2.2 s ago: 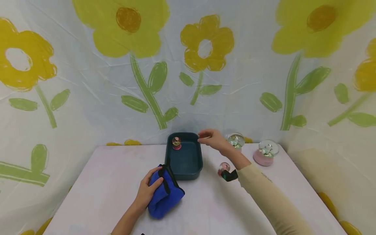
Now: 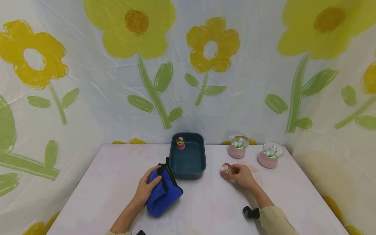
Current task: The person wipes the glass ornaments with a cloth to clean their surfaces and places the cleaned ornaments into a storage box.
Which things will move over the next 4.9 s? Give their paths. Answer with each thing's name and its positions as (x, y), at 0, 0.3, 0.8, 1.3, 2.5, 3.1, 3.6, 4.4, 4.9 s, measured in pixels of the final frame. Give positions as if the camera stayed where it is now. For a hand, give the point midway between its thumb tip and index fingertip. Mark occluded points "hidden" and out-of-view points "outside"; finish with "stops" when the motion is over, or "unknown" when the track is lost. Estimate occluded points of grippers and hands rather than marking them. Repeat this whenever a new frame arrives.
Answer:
blue cloth with black trim: (163, 191) (164, 188) (173, 183) (175, 181) (179, 188) (180, 188) (182, 191) stops
small snow globe with bright pink base: (226, 170) (224, 166) (209, 159) (190, 169) (184, 170) (183, 173) (187, 176) (188, 180) (185, 179)
left hand: (167, 171) (167, 168) (175, 163) (179, 161) (184, 166) (187, 172) (190, 173) (192, 178) (190, 176)
right hand: (233, 172) (229, 167) (215, 162) (197, 171) (193, 170) (192, 175) (196, 175) (196, 180) (194, 181)

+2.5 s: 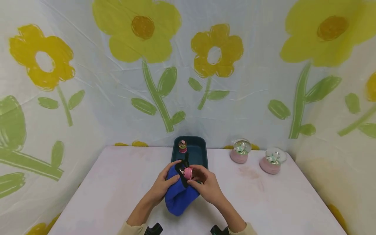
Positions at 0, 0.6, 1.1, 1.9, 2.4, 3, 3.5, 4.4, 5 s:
blue cloth with black trim: (180, 191) (181, 191) (184, 194) (186, 198) (183, 197) (183, 193) (180, 197) stops
small snow globe with bright pink base: (186, 173) (185, 176) (189, 179) (190, 183) (187, 183) (187, 181) (186, 183) (182, 180) (183, 180)
left hand: (186, 169) (188, 175) (192, 176) (194, 182) (191, 180) (191, 181) (187, 173) (184, 174) (184, 173)
right hand: (195, 174) (194, 179) (198, 179) (198, 183) (196, 184) (196, 179) (194, 182) (190, 180) (190, 183)

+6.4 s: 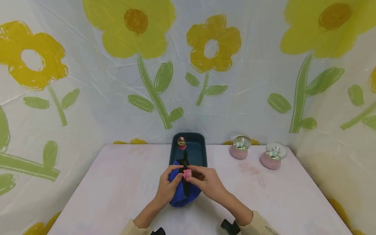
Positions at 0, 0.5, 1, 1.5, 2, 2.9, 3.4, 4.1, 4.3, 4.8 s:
left hand: (189, 171) (189, 169) (191, 174) (189, 170) (185, 163) (186, 163) (185, 161) (188, 164) stops

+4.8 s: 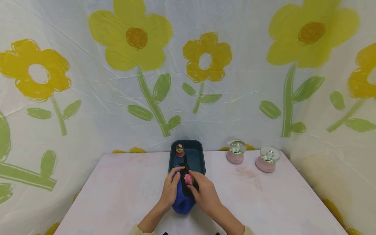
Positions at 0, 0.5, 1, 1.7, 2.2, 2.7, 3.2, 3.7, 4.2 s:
small snow globe with bright pink base: (187, 179) (188, 181) (192, 184) (197, 177) (195, 180) (189, 179) (189, 181) (187, 182) (186, 183)
right hand: (195, 179) (194, 181) (197, 186) (202, 177) (201, 176) (194, 179) (194, 180) stops

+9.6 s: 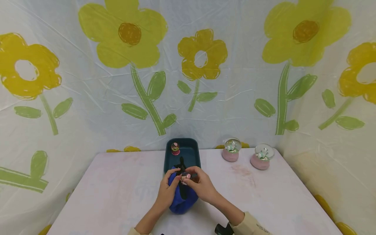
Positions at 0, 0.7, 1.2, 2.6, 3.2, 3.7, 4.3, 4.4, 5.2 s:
blue cloth with black trim: (182, 194) (178, 192) (174, 192) (169, 188) stops
small snow globe with bright pink base: (186, 179) (194, 154) (192, 140) (184, 145) stops
left hand: (186, 173) (178, 172) (174, 172) (168, 170) stops
right hand: (191, 175) (201, 150) (197, 135) (189, 141) stops

